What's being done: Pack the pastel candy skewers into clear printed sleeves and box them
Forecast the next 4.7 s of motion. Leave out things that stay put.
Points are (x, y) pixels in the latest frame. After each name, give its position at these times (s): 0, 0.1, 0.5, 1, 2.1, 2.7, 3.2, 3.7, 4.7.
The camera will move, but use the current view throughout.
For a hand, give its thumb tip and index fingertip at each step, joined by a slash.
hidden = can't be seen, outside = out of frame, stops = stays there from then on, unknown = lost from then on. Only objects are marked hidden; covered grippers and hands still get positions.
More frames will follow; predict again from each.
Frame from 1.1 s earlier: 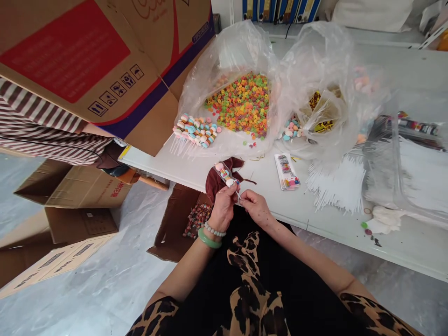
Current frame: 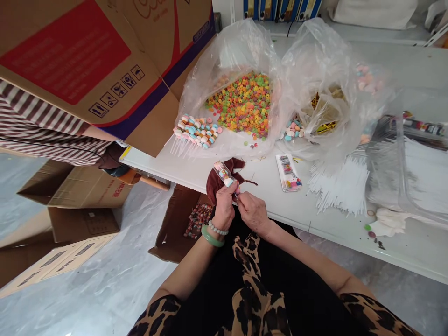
pastel candy skewer in printed sleeve: (226, 177) (228, 175) (232, 177) (227, 178) (230, 179) (241, 188) (227, 181) (237, 179) (244, 227)
left hand: (239, 182)/(237, 189) (242, 184)/(241, 188) (247, 190)/(246, 188) (239, 184)/(241, 181) (244, 191)/(248, 187) (242, 205)/(241, 211) (226, 192)/(224, 198) (237, 192)/(236, 195) (233, 226)/(231, 223)
right hand: (241, 199)/(238, 204) (242, 198)/(240, 202) (246, 195)/(244, 199) (244, 195)/(245, 197) (240, 197)/(242, 197) (233, 193)/(235, 194) (255, 176)/(251, 180) (238, 192)/(232, 194) (241, 222)/(235, 222)

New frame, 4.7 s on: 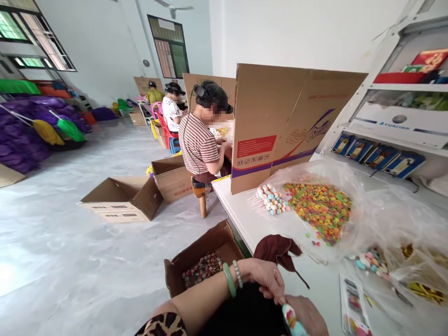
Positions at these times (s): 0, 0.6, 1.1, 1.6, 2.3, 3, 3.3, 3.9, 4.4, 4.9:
pastel candy skewer in printed sleeve: (293, 322) (292, 282) (263, 293) (224, 258) hidden hidden hidden hidden hidden hidden
pastel candy skewer: hidden hidden hidden hidden (286, 215) (306, 241) (307, 251) (322, 303) (336, 326) (321, 310)
left hand: (287, 306)/(280, 301) (290, 253)/(302, 288) (264, 302)/(262, 298) (226, 257)/(224, 258) (261, 235)/(259, 240) (289, 204)/(290, 207) (303, 222)/(304, 222) (325, 278)/(324, 284) (342, 302)/(337, 303) (322, 293)/(318, 300)
right hand: (286, 313)/(280, 306) (301, 278)/(297, 281) (268, 297)/(269, 305) (275, 232)/(271, 231) (287, 234)/(286, 232) (315, 260)/(312, 264) (320, 274)/(318, 277) (325, 335)/outside outside (327, 330)/outside

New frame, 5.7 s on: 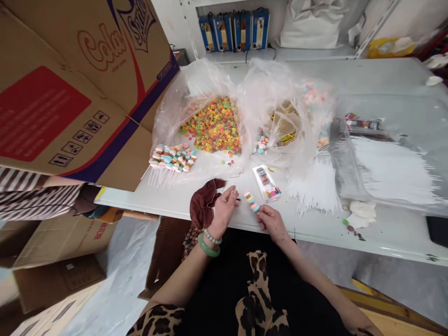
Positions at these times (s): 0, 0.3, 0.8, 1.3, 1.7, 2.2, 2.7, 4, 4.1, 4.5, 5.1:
pastel candy skewer: (252, 203) (253, 200) (270, 180) (278, 177) (278, 179) (265, 191) (252, 204) (259, 186) stops
clear printed sleeve: hidden hidden (264, 182) (268, 182) (264, 186) (240, 191) (235, 188) (238, 191) (242, 190) (244, 194) (246, 190)
dark brown cloth: (204, 203) (207, 196) (209, 194) (207, 197) stops
left hand: (236, 192)/(235, 189) (204, 202)/(204, 195) (205, 200)/(209, 193) (200, 206)/(203, 205) (253, 200)/(253, 197) (246, 188)/(241, 192) (238, 183)/(237, 189) (237, 180)/(236, 188) (237, 181)/(243, 187) (248, 191)/(246, 193) (249, 190)/(249, 194)
right hand: (257, 214)/(260, 219) (259, 211)/(262, 216) (273, 187)/(276, 186) (278, 183)/(279, 189) (271, 191)/(273, 194) (265, 205)/(270, 209) (259, 216)/(259, 223) (254, 199)/(259, 205) (255, 196)/(261, 204) (255, 200)/(262, 206) (256, 193)/(261, 202)

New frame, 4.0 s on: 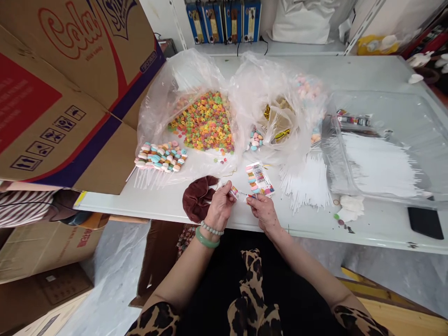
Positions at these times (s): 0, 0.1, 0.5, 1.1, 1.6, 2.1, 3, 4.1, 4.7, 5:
pastel candy skewer: (253, 185) (256, 184) (255, 184) (254, 182) (262, 197) (251, 199) (248, 199) (243, 203) (242, 201) (239, 204)
clear printed sleeve: (232, 190) (235, 189) (238, 193) (240, 189) (225, 185) (224, 185) (223, 184) (218, 189) (223, 188) (227, 191)
left hand: (230, 179)/(229, 187) (231, 180)/(236, 186) (242, 190)/(240, 192) (243, 189)/(243, 193) (223, 181)/(223, 185) (222, 180)/(223, 184) (225, 180)/(224, 183) (224, 189)/(224, 191) (234, 192)/(232, 191) (232, 192)/(234, 192)
right hand: (248, 197)/(253, 203) (249, 195)/(256, 203) (249, 198)/(256, 204) (250, 191)/(255, 200) (267, 211)/(271, 221) (262, 212)/(258, 216) (264, 211)/(261, 217) (252, 217)/(254, 221) (251, 213)/(252, 218) (247, 218)/(248, 220)

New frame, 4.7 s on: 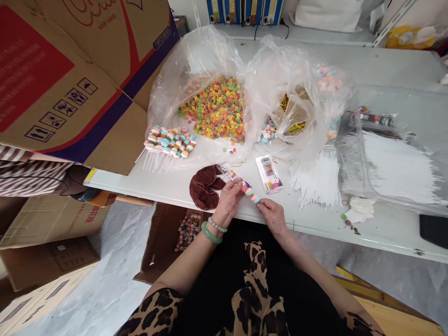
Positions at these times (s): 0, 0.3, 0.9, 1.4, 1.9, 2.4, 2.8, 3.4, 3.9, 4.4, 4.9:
pastel candy skewer: (249, 192) (247, 194) (246, 193) (244, 193) (244, 194) (241, 191) stops
clear printed sleeve: (232, 177) (236, 181) (232, 181) (230, 182) (231, 180) (228, 179) (230, 179) (230, 181) (236, 187) (237, 184) (233, 184)
left hand: (243, 183)/(241, 181) (241, 182)/(242, 182) (240, 184)/(241, 187) (238, 182)/(240, 188) (238, 186)/(239, 187) (238, 184)/(240, 188) (231, 179)/(234, 183) (233, 182)/(234, 181) (242, 185)/(241, 188) (250, 192)/(249, 191) (238, 181)/(239, 183)
right hand: (257, 205)/(258, 210) (254, 209)/(254, 211) (258, 204)/(255, 209) (257, 204)/(253, 208) (252, 207)/(253, 207) (256, 202)/(251, 202) (256, 202)/(250, 199) (248, 205)/(249, 205) (248, 206)/(251, 206) (253, 199)/(252, 206) (247, 199)/(250, 207)

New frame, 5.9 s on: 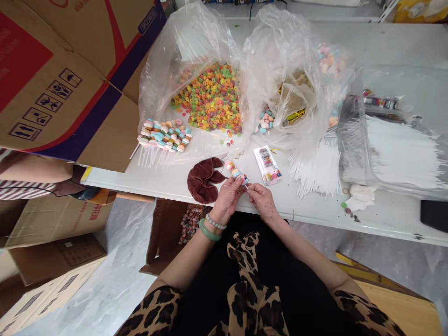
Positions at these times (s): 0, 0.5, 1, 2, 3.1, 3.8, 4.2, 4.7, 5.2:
pastel candy skewer: (237, 175) (234, 174) (232, 174) (223, 173) (210, 182) (219, 197) (186, 183) (202, 168) (217, 171)
clear printed sleeve: (236, 174) (232, 171) (230, 172) (223, 172) (208, 182) (220, 194) (186, 181) (202, 166) (217, 169)
left hand: (243, 178)/(242, 179) (244, 180)/(242, 183) (246, 182)/(243, 182) (234, 178)/(240, 183) (227, 182)/(229, 190) (223, 207)/(226, 216) (186, 196)/(188, 203) (201, 179)/(202, 184) (216, 179)/(216, 185)
right hand: (247, 191)/(249, 196) (247, 191)/(247, 194) (249, 192)/(245, 195) (240, 199)/(243, 201) (226, 194)/(228, 197) (213, 198)/(216, 201) (222, 171)/(220, 172) (240, 159)/(236, 161) (240, 164)/(237, 165)

